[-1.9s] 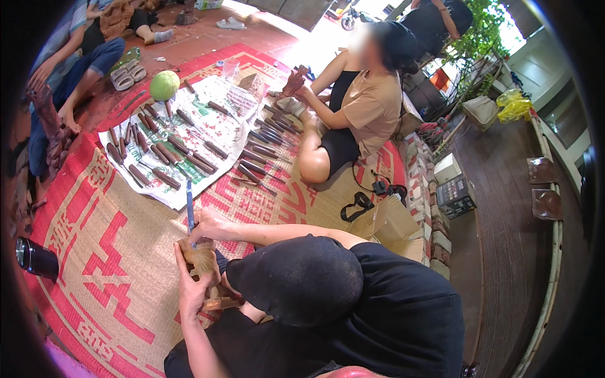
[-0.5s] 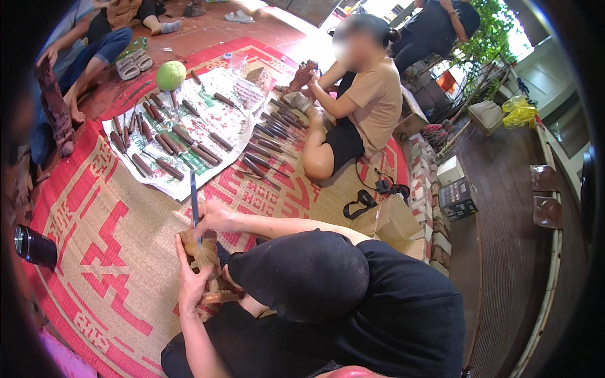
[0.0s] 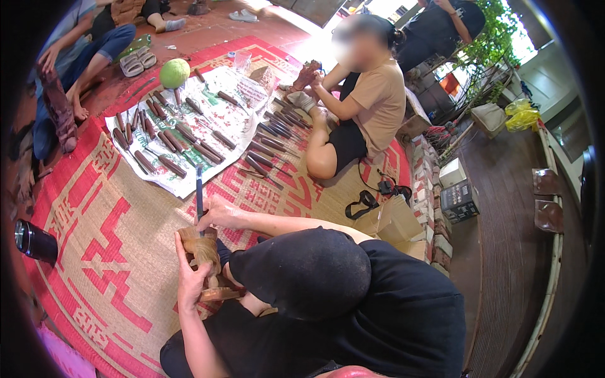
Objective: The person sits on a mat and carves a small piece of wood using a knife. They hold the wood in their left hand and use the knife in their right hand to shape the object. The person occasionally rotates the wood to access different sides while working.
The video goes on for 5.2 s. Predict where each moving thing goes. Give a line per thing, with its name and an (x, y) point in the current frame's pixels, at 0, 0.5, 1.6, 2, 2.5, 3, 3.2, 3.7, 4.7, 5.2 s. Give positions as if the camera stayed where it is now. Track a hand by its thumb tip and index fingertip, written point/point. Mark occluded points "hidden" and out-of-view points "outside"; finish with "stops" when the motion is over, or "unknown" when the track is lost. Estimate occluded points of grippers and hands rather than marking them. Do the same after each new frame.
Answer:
left hand: (210, 265)/(176, 232) (207, 265)/(175, 233) (201, 264)/(172, 234) (200, 264)/(172, 234) (200, 262)/(172, 234) (199, 260)/(170, 235) (198, 260)/(171, 235) (197, 260)/(171, 237) (197, 260)/(170, 236) (203, 262)/(172, 235)

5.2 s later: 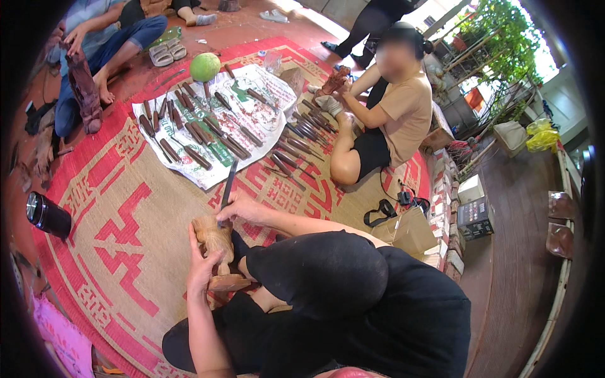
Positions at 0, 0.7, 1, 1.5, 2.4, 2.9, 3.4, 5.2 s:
flat dark steel carving knife: (228, 189) (226, 190) (224, 191) (225, 190) (224, 190) (229, 186) (222, 196) (240, 196)
left hand: (220, 253)/(192, 224) (221, 254)/(192, 225) (220, 254)/(191, 225) (223, 256)/(194, 224) (229, 256)/(196, 223) (229, 255)/(195, 222) (223, 255)/(191, 225) (203, 237)/(198, 228)
right hand: (218, 218)/(220, 216) (217, 217)/(219, 214) (217, 216)/(220, 214) (218, 221)/(218, 217) (218, 220)/(222, 217) (221, 214)/(223, 214) (218, 224)/(217, 221) (234, 217)/(231, 215)

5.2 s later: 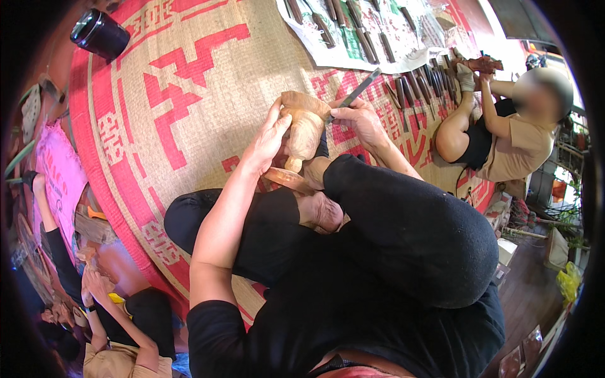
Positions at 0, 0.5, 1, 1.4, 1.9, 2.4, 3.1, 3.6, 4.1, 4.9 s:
light brown wooden carving: (302, 139) (304, 141) (311, 139) stops
flat dark steel carving knife: (354, 94) (353, 96) (357, 96) (362, 96) (367, 92) (339, 90) (353, 81) (345, 89) (345, 88) (351, 84)
left hand: (291, 111)/(285, 98) (286, 109)/(290, 118) (295, 120)/(295, 120) (307, 126)/(312, 135) (314, 132)/(314, 141) (320, 151)/(304, 141) stops
right hand: (335, 110)/(330, 106) (337, 113)/(332, 108) (340, 110)/(336, 106) (344, 110)/(342, 106) (347, 108)/(346, 105) (316, 116)/(316, 102) (325, 105)/(325, 97) (321, 113)/(323, 104) (320, 115)/(322, 104) (324, 110)/(328, 104)

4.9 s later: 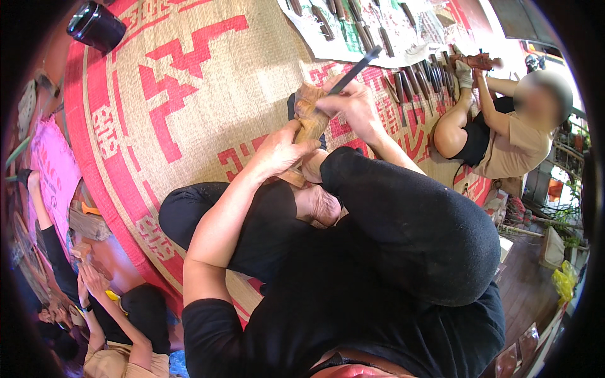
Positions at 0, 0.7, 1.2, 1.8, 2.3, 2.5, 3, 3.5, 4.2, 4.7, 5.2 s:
flat dark steel carving knife: (349, 77) (349, 81) (353, 77) (337, 83) (341, 75) (340, 80) (338, 78) (349, 73) (335, 78) (350, 72) (352, 73)
left hand: (319, 144)/(303, 132) (319, 145)/(305, 133) (314, 146)/(301, 133) (312, 144)/(301, 140) (306, 145)/(300, 134) (306, 145)/(299, 136) (310, 145)/(298, 138) (315, 146)/(301, 138) stops
right hand: (321, 102)/(325, 96) (322, 106)/(324, 101) (322, 100)/(325, 93) (311, 111)/(312, 97) (311, 100)/(314, 99) (309, 108)/(313, 98) (309, 108)/(311, 99) (318, 96)/(320, 89) (311, 102)/(307, 85) (321, 97)/(319, 85) (318, 99)/(317, 89)

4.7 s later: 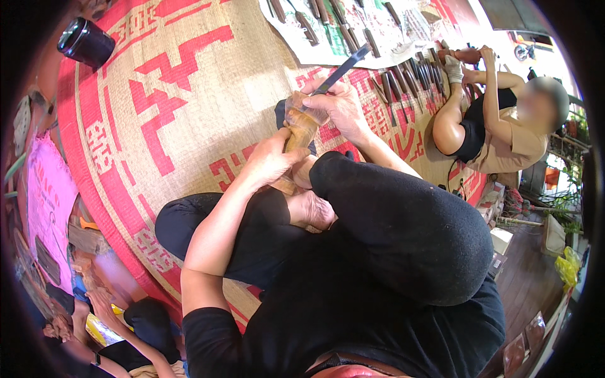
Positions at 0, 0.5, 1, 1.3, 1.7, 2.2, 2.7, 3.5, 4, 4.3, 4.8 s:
flat dark steel carving knife: (335, 77) (336, 78) (329, 84) (342, 80) (329, 77) (324, 92) (327, 104) (390, 90) (327, 73) (317, 81) (316, 82)
right hand: (307, 103)/(304, 92) (304, 106)/(303, 96) (300, 112)/(299, 100) (304, 108)/(303, 98) (302, 102)/(305, 96) (301, 113)/(305, 104) (306, 117)/(306, 107) (380, 78)/(376, 80) (302, 98)/(301, 94) (293, 113)/(294, 106) (293, 107)/(290, 98)

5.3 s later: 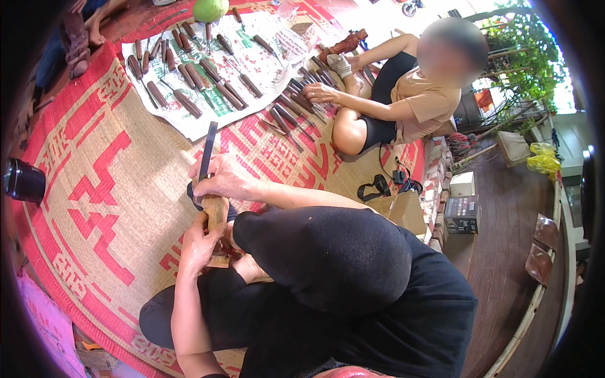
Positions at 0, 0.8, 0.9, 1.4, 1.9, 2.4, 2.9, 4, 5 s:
flat dark steel carving knife: (206, 157) (206, 159) (216, 148) (217, 147) (210, 159) (212, 154) (220, 147) (219, 145) (231, 139)
right hand: (199, 190)/(197, 183) (199, 191)/(196, 182) (202, 179)/(201, 175) (203, 183)/(200, 177) (201, 192)/(199, 184) (204, 187)/(202, 180) (207, 178)/(205, 174) (206, 171)/(206, 171) (214, 170)/(210, 164)

